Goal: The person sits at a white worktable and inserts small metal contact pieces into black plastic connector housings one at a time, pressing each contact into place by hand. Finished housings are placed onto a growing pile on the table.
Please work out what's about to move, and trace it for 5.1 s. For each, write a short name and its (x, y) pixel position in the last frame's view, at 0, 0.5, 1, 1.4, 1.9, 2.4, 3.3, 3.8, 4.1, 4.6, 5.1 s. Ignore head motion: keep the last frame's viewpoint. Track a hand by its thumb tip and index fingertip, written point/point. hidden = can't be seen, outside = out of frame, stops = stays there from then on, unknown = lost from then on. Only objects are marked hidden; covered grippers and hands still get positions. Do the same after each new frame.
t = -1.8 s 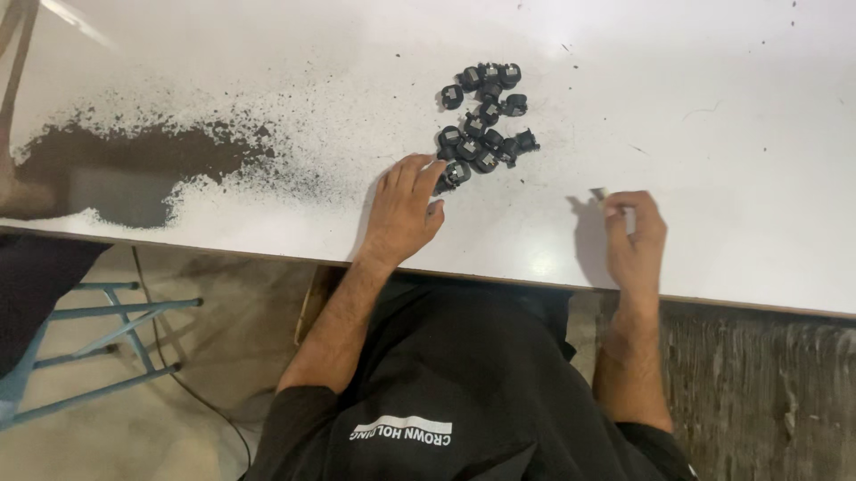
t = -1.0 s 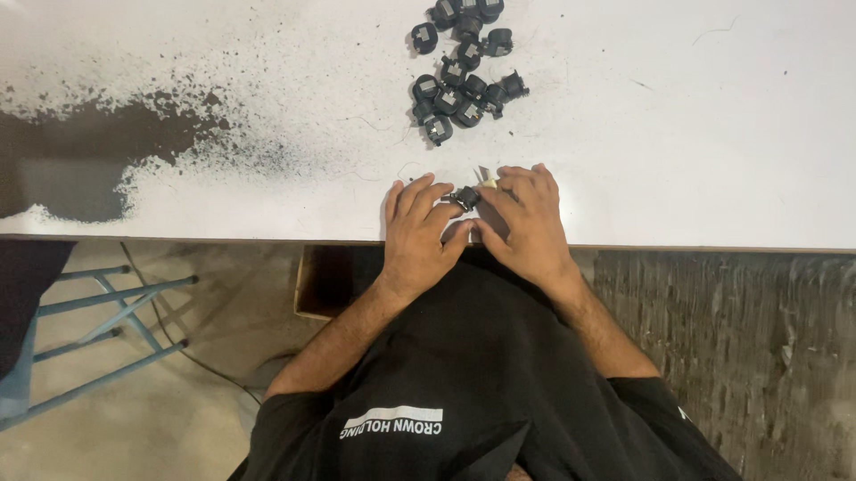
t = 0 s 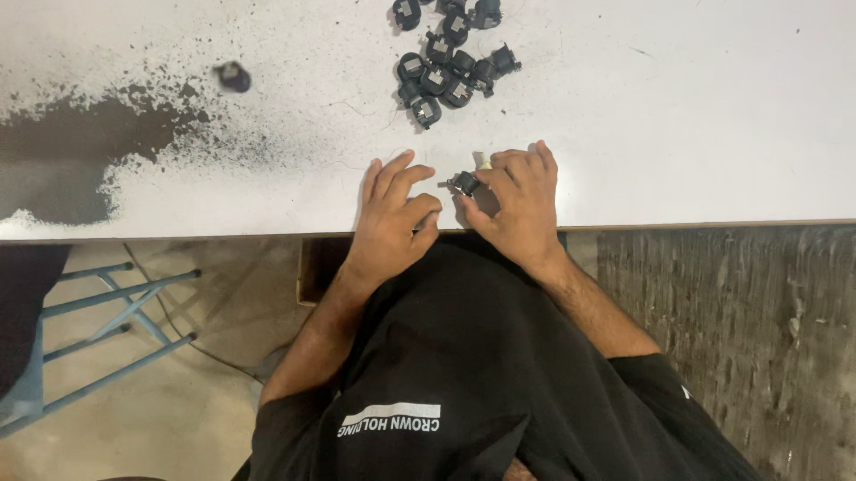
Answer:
small blade tool with taped handle: (481, 162) (480, 162) (518, 169) (476, 205) (481, 206) (478, 204) (480, 208) (484, 212) (479, 218) (481, 219) (517, 160)
left hand: (433, 214)/(434, 208) (452, 205)/(444, 207) (429, 204)/(420, 192) (452, 200)/(443, 187) (447, 205)/(440, 201) (460, 203)/(443, 191) (460, 201)/(457, 201) (451, 197)/(450, 190) (449, 198)/(450, 190) (447, 199)/(451, 191) (438, 187)/(433, 171)
right hand: (465, 203)/(479, 175) (464, 203)/(479, 173) (496, 193)/(504, 179) (472, 211)/(478, 198) (475, 209)/(479, 197) (473, 208)/(479, 196) (475, 208)/(477, 196) (477, 208)/(481, 201) (472, 212)/(475, 211) (469, 208)/(470, 203) (509, 187)/(501, 173)

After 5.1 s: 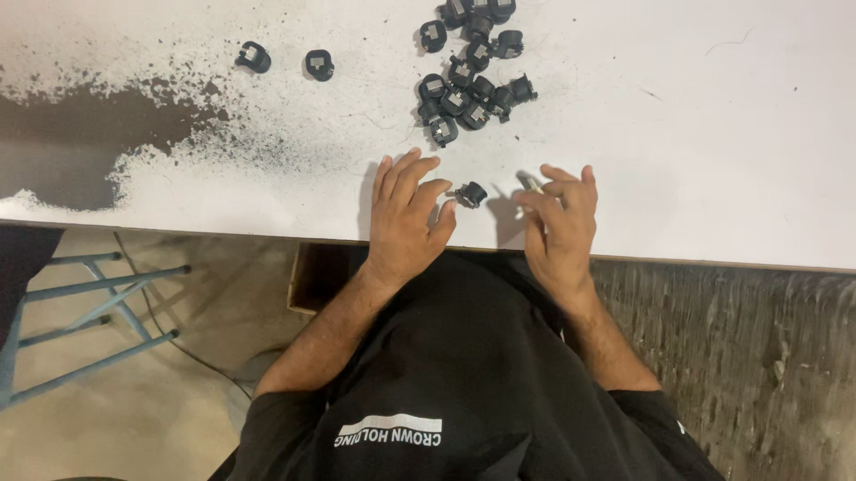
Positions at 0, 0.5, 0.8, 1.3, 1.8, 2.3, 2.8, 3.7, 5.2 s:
small blade tool with taped handle: (530, 184) (488, 180) (484, 181) (486, 182) (491, 181) (490, 185) (505, 188) (487, 239) (494, 190)
black plastic connector housing: (469, 195) (484, 203) (478, 207) (474, 207) (477, 204) (477, 208) (472, 209) (477, 209) (571, 150)
black plastic connector housing: (443, 130) (443, 130) (443, 130) (443, 130) (443, 130) (443, 130) (443, 130) (443, 130) (498, 220)
left hand: (451, 204)/(447, 188) (474, 203)/(469, 199) (460, 215)/(457, 210) (438, 217)/(433, 205) (458, 211)/(455, 204) (463, 206)/(459, 197) (455, 221)/(448, 216) (459, 224)/(450, 218) (472, 248)/(464, 211)
right hand: (520, 209)/(514, 195) (476, 222)/(485, 192) (476, 225)/(483, 198) (470, 223)/(485, 196) (473, 218)/(489, 191) (475, 224)/(489, 198) (484, 222)/(495, 204) (477, 229)/(477, 222) (480, 236)/(492, 207)

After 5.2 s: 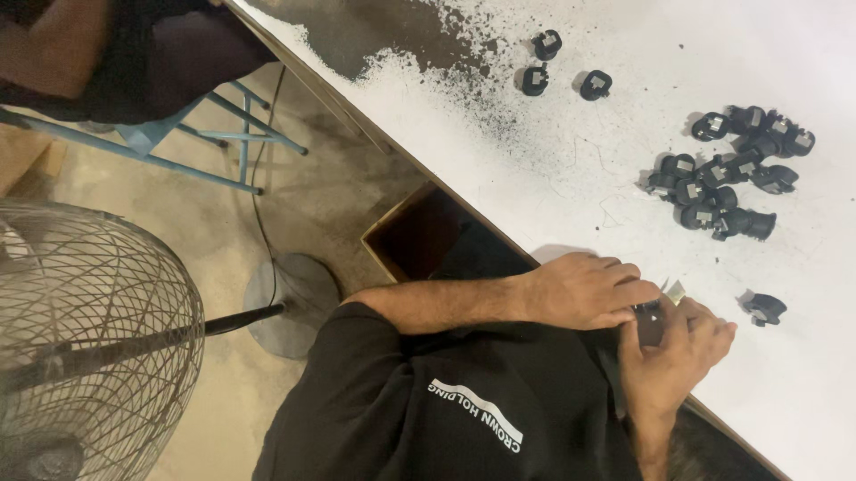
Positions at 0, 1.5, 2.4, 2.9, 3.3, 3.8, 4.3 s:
small blade tool with taped handle: (673, 290) (667, 314) (635, 322) (634, 324) (635, 324) (635, 325) (629, 328)
black plastic connector housing: (649, 315) (624, 288) stops
left hand: (626, 324)/(651, 290) (615, 290)/(623, 282) (620, 293)/(626, 285) (626, 295)/(631, 288) (624, 298)/(627, 295) (619, 291)/(624, 286) (619, 289)/(626, 283)
right hand: (625, 317)/(658, 302) (651, 318)/(674, 318) (626, 315)/(645, 315) (626, 315)/(645, 312) (628, 314)/(645, 311) (629, 315)/(644, 315) (624, 312)/(636, 314)

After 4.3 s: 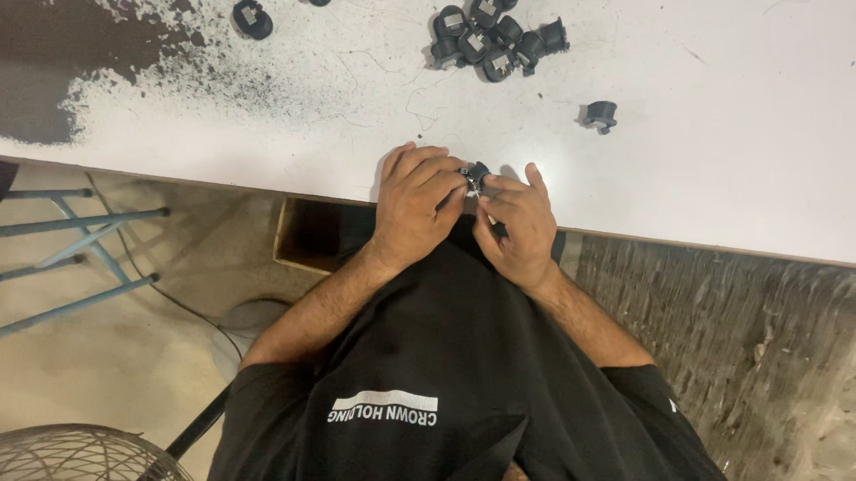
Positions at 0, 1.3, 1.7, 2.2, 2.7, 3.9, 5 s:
small blade tool with taped handle: (491, 219) (497, 157) (504, 154) (502, 154) (498, 157) (512, 159) (511, 207)
black plastic connector housing: (476, 176) (481, 181) (485, 174) (486, 175) (481, 184) (479, 182) (501, 175)
right hand: (481, 205)/(486, 205) (479, 199)/(490, 170) (480, 194)/(498, 169) (481, 196)/(496, 169) (479, 201)/(493, 174) (487, 198)/(503, 180) (503, 195)/(508, 187)

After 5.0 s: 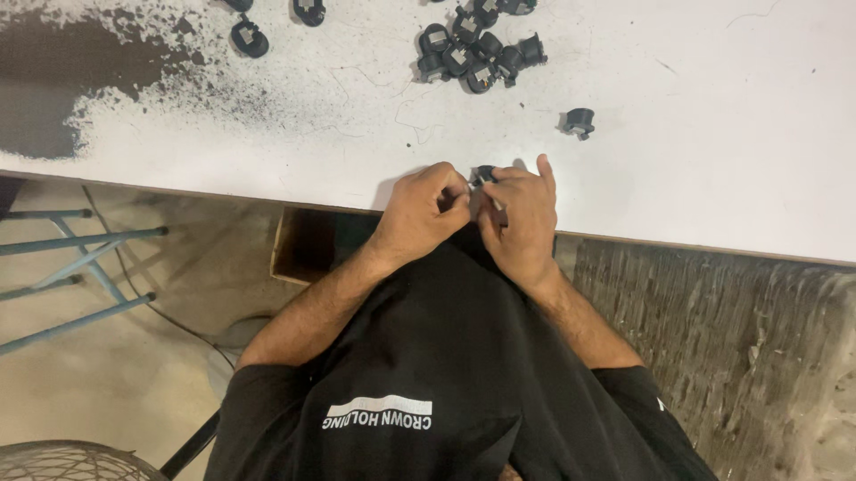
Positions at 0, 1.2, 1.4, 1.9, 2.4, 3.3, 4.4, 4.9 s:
small blade tool with taped handle: (496, 208) (508, 165) (492, 150) (607, 121) (501, 130) (539, 140) (491, 158) (501, 159)
black plastic connector housing: (484, 176) (681, 122) (681, 122) (681, 122) hidden hidden hidden hidden
black plastic connector housing: (431, 65) (451, 172) (459, 179) (453, 172) (456, 170) (453, 179) (471, 180) (474, 175)
left hand: (462, 197)/(453, 196) (452, 186)/(445, 160) (452, 191)/(453, 165) (464, 188)/(480, 165) (469, 187)/(484, 163) (462, 193)/(467, 158) (475, 193)/(478, 181) (441, 203)/(443, 196)
right hand: (488, 198)/(492, 188) (507, 194)/(497, 177) (475, 200)/(481, 164) (579, 146)/(589, 126) (496, 175)/(509, 145) (528, 180)/(533, 158) (475, 204)/(491, 172) (477, 193)/(501, 176)

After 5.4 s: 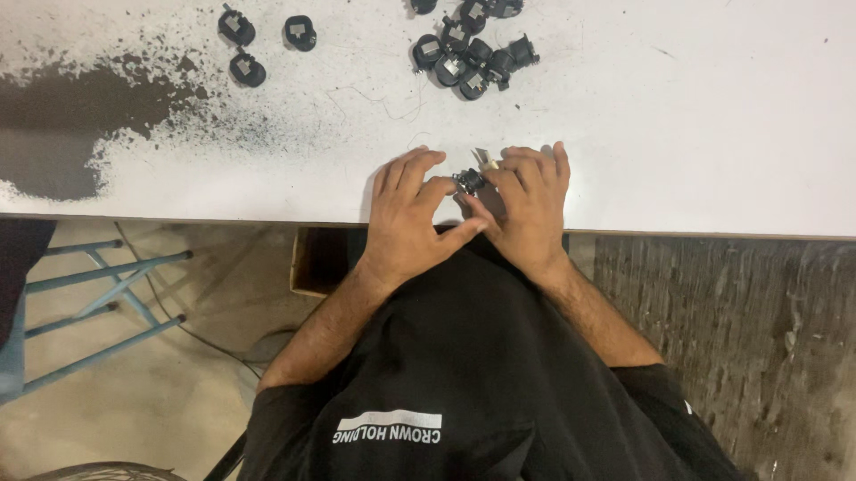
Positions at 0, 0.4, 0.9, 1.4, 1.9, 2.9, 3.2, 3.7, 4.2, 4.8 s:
small blade tool with taped handle: (486, 160) (490, 163) (492, 164) (489, 206) (483, 210) (484, 211) (482, 221) (485, 226) (482, 226) (488, 221)
left hand: (468, 214)/(449, 191) (457, 202)/(451, 199) (444, 201)/(433, 199) (461, 211)/(456, 195) (459, 198)/(454, 185) (460, 194)/(455, 187) (455, 198)/(452, 189) (453, 198)/(453, 188) (450, 200)/(452, 190) (445, 202)/(439, 194)
right hand: (464, 202)/(486, 170) (469, 199)/(489, 174) (469, 199)/(493, 176) (486, 208)/(498, 195) (477, 210)/(486, 196) (478, 208)/(482, 199) (477, 214)/(482, 214) (475, 212)/(473, 209) stops

